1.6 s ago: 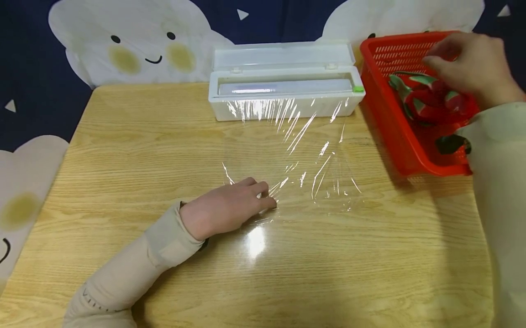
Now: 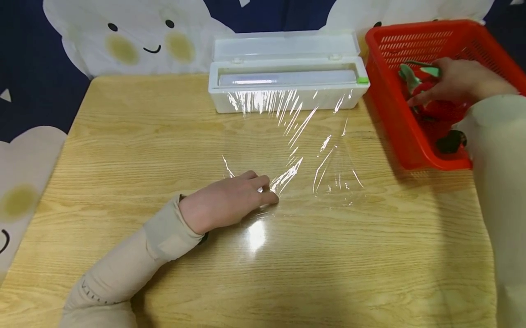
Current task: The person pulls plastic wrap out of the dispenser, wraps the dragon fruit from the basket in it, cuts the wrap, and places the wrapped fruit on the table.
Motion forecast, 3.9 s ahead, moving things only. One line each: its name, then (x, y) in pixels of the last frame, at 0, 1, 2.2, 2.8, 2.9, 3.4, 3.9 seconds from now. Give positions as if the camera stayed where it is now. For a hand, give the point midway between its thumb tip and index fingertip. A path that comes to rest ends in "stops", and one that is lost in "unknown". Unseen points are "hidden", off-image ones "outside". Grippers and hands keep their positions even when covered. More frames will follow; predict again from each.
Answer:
red dragon fruit with green leaves: (439, 95) (437, 94) (451, 88) (459, 74) (459, 71) (444, 65) (430, 62)
right hand: (425, 87) (427, 87) (440, 79) (454, 57) (455, 54) (444, 47) (432, 45)

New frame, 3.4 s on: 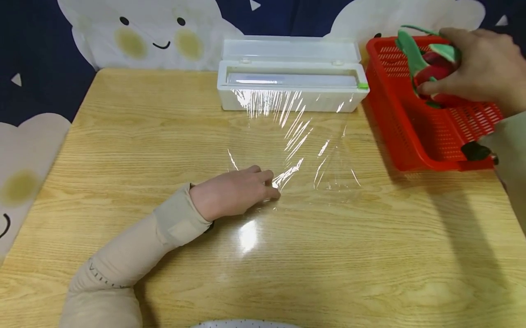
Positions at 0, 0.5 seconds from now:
red dragon fruit with green leaves: (438, 76) (426, 72)
right hand: (438, 60) (427, 57)

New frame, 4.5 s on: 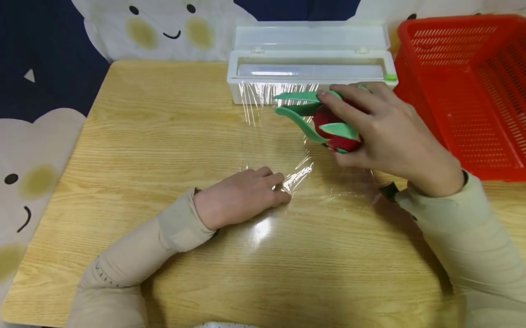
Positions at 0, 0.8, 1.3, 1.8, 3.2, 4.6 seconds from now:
red dragon fruit with green leaves: (335, 127) (317, 138) (312, 141) stops
right hand: (328, 124) (311, 145) (306, 150) (303, 153) (298, 156) (304, 148)

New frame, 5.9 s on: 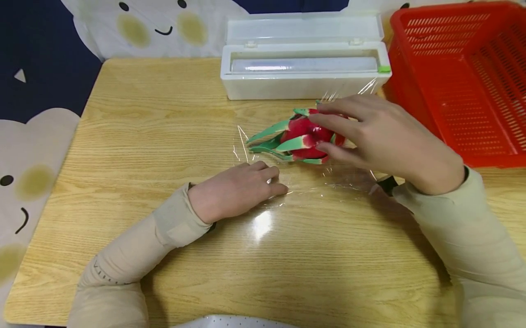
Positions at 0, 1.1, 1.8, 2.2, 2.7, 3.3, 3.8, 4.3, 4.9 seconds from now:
clear plastic wrap sheet: (302, 143) (302, 143) (302, 143) (302, 143) (302, 143) (302, 140) (303, 139) (305, 136) (305, 133)
left hand: (275, 193) (272, 191) (268, 190) (263, 207) (255, 212) (256, 203) (258, 194) (262, 189) (252, 178)
right hand: (320, 133) (330, 189) (344, 196) (357, 192) (363, 195) (364, 188) (374, 180) (383, 175) (386, 171)

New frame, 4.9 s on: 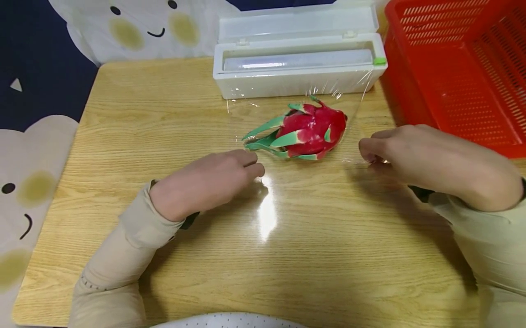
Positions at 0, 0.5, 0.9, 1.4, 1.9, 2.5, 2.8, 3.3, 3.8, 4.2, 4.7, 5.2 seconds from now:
clear plastic wrap sheet: (299, 129) (301, 125) (300, 123) (301, 120) stops
left hand: (247, 176) (252, 165) (254, 159) (252, 148) (257, 137) (272, 125) (278, 124) (288, 125) (292, 122) (292, 120) stops
right hand: (382, 165) (374, 158) (372, 150) (372, 137) (365, 124) (360, 117) (355, 118) (341, 122) (334, 115) (331, 114) (330, 115) (334, 125)

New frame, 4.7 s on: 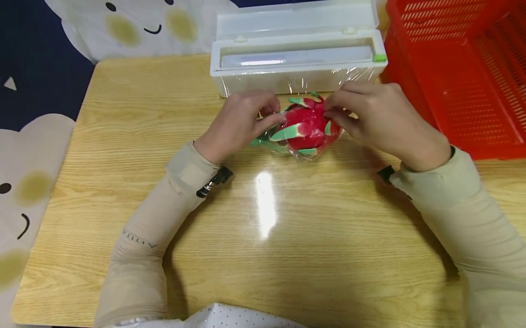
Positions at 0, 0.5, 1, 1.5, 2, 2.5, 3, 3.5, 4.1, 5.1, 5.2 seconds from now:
red dragon fruit with green leaves: (306, 126) (306, 126) (306, 125) (305, 125) (302, 122) stops
left hand: (285, 117) (287, 117) (282, 121) (280, 127) (279, 123) (277, 122) (275, 123) (275, 118) stops
right hand: (329, 113) (333, 124) (330, 132) (329, 134) (326, 130) (320, 125) (319, 121) (321, 119) (325, 111) (334, 116) (334, 118)

